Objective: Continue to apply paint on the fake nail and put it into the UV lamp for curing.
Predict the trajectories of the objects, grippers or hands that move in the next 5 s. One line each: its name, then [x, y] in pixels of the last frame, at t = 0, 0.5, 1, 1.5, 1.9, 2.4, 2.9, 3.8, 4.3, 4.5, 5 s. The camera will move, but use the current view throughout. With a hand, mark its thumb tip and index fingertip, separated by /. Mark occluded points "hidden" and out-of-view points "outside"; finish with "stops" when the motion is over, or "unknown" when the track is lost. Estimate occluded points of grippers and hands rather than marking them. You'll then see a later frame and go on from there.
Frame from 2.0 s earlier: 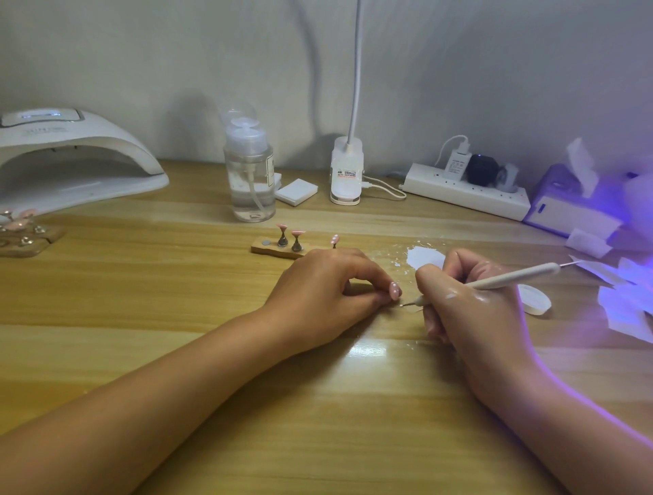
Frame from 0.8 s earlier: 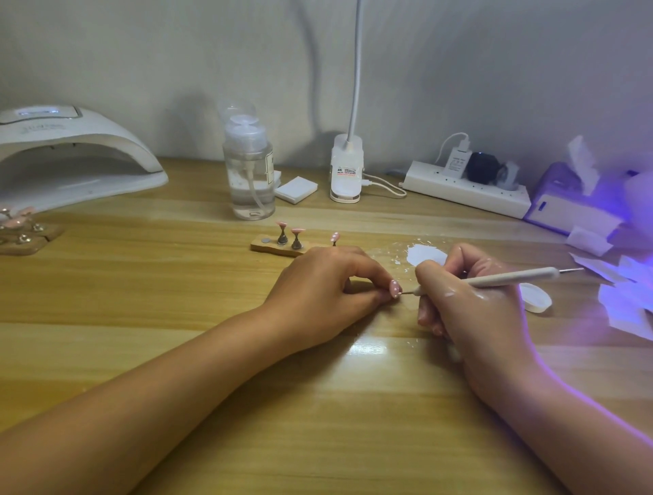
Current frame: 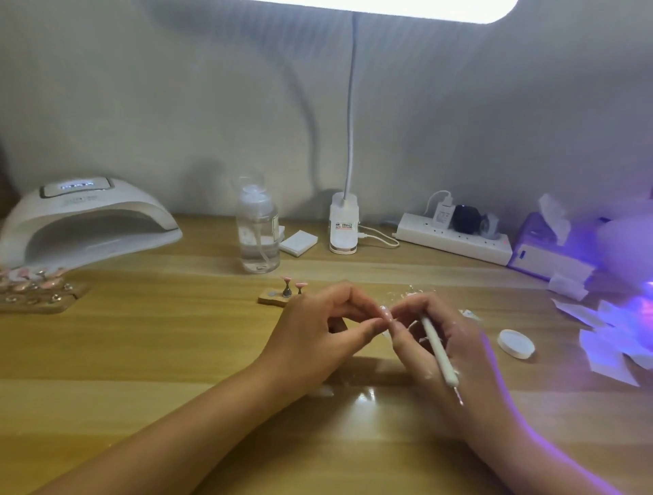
white dotting tool: [437, 349] [446, 352] [447, 350] [427, 353] [423, 354] [417, 354] [420, 376] [436, 354] [473, 353] [503, 323] [493, 317]
wooden nail holder strip: [280, 299] [280, 299] [311, 307] [364, 329] [362, 329] [353, 336] [355, 317] [290, 303] stops
pink fake nail on metal stand: [387, 314] [393, 313] [399, 313] [387, 323] [387, 328] [396, 340] [378, 316] [331, 299] [309, 291] stops
pink fake nail on metal stand: [300, 288] [303, 293] [307, 298] [362, 324] [364, 325] [377, 335] [369, 343] [396, 327] [383, 325] [383, 325] [394, 320]
pink fake nail on metal stand: [287, 287] [288, 290] [290, 294] [342, 315] [344, 315] [356, 328] [337, 309] [276, 291] stops
left hand: [389, 326]/[384, 318] [370, 307]/[356, 284] [300, 311]/[305, 292] [349, 333]/[359, 312] [351, 334]/[359, 315] [366, 347]/[368, 327] [347, 324]/[349, 306] [372, 337]/[366, 307] [380, 334]/[383, 329] [381, 334]/[390, 331] [396, 326]/[401, 325]
right hand: [385, 324]/[388, 324] [384, 321]/[390, 323] [389, 324]/[393, 320] [388, 333]/[385, 326] [386, 338]/[384, 331] [370, 344]/[385, 330] [366, 348]/[376, 335] [382, 329]/[407, 339] [430, 295]/[420, 303] [463, 274]/[472, 287] [459, 306]/[470, 316]

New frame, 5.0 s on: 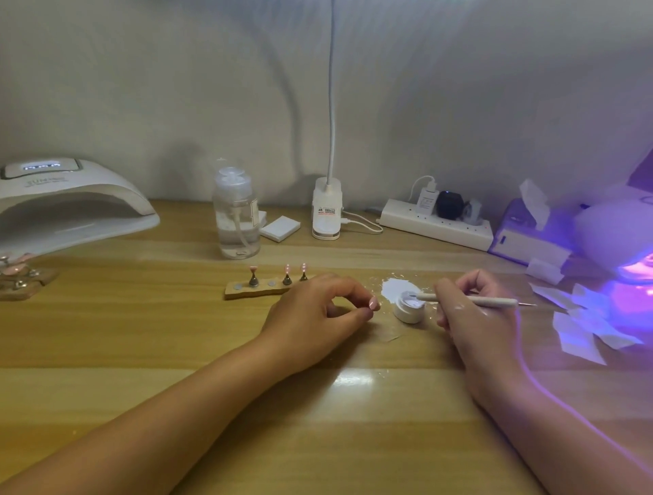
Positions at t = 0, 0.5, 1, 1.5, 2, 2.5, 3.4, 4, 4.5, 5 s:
white dotting tool: [469, 300] [467, 302] [465, 301] [477, 299] [453, 314] [453, 315] [452, 314] [462, 314] [489, 305] [467, 305]
pink fake nail on metal stand: [372, 304] [377, 313] [376, 315] [375, 315] [377, 319] stops
left hand: [374, 310]/[379, 309] [380, 320]/[380, 316] [376, 322]/[380, 317] stops
right hand: [437, 289]/[447, 299] [430, 294]/[451, 305] [428, 290]/[448, 301] [441, 251]/[441, 265] [398, 305]/[420, 317] [398, 306]/[415, 317] [397, 300]/[417, 313] [408, 294]/[425, 309] [440, 291]/[453, 306] [418, 289]/[434, 305]

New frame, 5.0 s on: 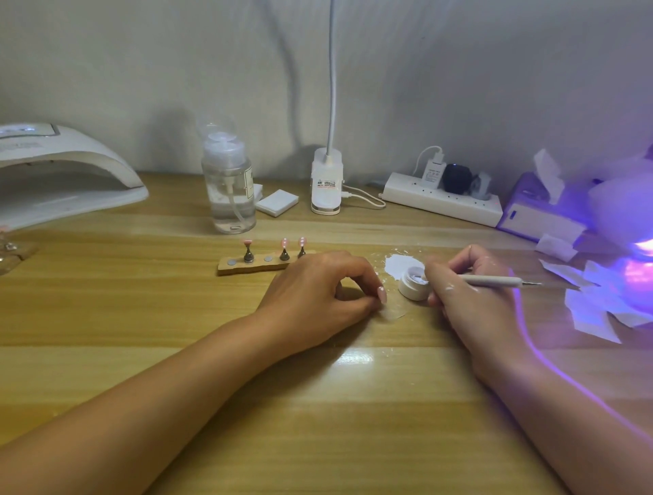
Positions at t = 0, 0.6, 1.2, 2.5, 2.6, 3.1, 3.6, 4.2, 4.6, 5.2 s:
white dotting tool: [477, 281] [495, 285] [465, 294] [465, 293] [463, 293] [472, 292] [464, 293] stops
right hand: [424, 265]/[442, 281] [440, 233]/[455, 256] [398, 282]/[420, 298] [395, 283]/[418, 297] [394, 284]/[418, 299] [404, 278]/[424, 292] [398, 279]/[414, 292] [398, 279]/[416, 292] [404, 288]/[420, 305] [397, 289]/[414, 302]

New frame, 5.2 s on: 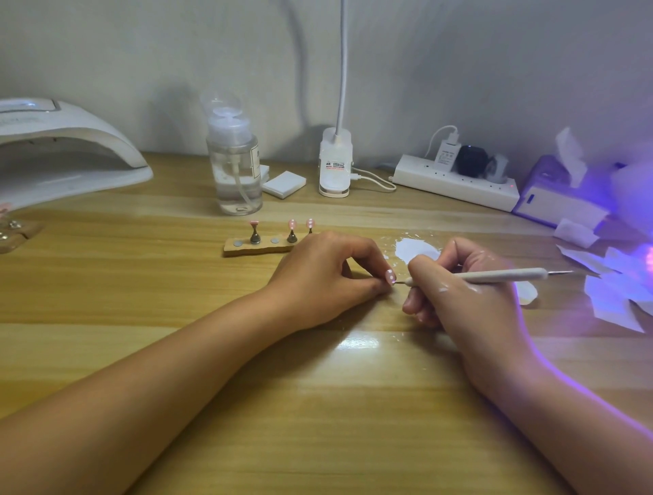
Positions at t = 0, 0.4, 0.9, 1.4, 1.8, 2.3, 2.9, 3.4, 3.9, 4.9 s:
right hand: [410, 271]/[428, 285] [411, 273]/[428, 285] [412, 272]/[430, 286] [416, 266]/[437, 276] [409, 234]/[432, 251] [418, 271]/[437, 285] [415, 272]/[432, 284] [415, 271]/[436, 285] [415, 271]/[436, 282] [422, 259]/[445, 274]

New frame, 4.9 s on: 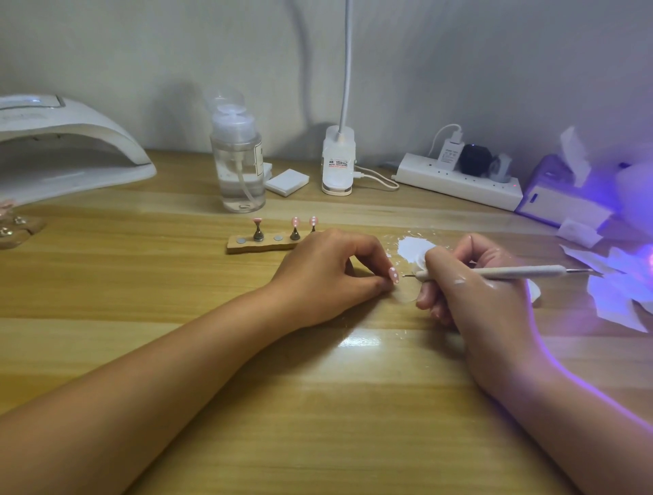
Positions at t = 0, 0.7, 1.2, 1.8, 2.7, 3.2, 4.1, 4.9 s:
white dotting tool: [496, 272] [546, 262] [539, 264] [529, 263] [531, 262] [528, 264] [461, 224] [465, 231]
pink fake nail on metal stand: [394, 276] [394, 260] [299, 156] [277, 222] [283, 233] [287, 227] stops
pink fake nail on metal stand: [258, 230] [258, 230] hidden hidden [264, 228] [267, 223] [260, 211] [406, 267]
left hand: [392, 283]/[395, 279] [388, 269]/[395, 265] [306, 169]/[300, 164] [280, 229]/[278, 222] [275, 247]/[279, 223] [276, 242]/[280, 222] [266, 215]/[259, 213] [409, 270]/[417, 267]
right hand: [425, 257]/[448, 272] [489, 232]/[490, 249] [484, 232]/[495, 251] [475, 233]/[479, 250] [474, 210]/[475, 242] [475, 211]/[476, 244] [463, 228]/[475, 204] [481, 228]/[485, 204]

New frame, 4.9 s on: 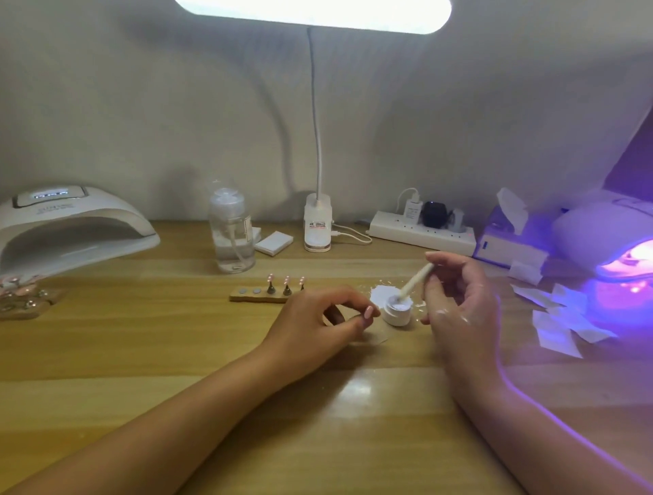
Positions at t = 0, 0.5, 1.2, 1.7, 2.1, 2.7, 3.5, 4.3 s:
white dotting tool: [416, 280] [452, 275] [441, 277] [470, 289] [443, 314] [443, 311] [455, 303] [440, 308]
left hand: [373, 316]/[379, 313] [372, 317]/[379, 313] [364, 318]/[374, 319] [364, 323]/[365, 323] [360, 329]/[368, 328] stops
right hand: [430, 276]/[426, 258] [423, 271]/[420, 282] [408, 278]/[410, 286] [417, 264]/[431, 285] [380, 288]/[397, 300] [379, 276]/[393, 295] [401, 278]/[418, 300] [384, 301]/[402, 309]

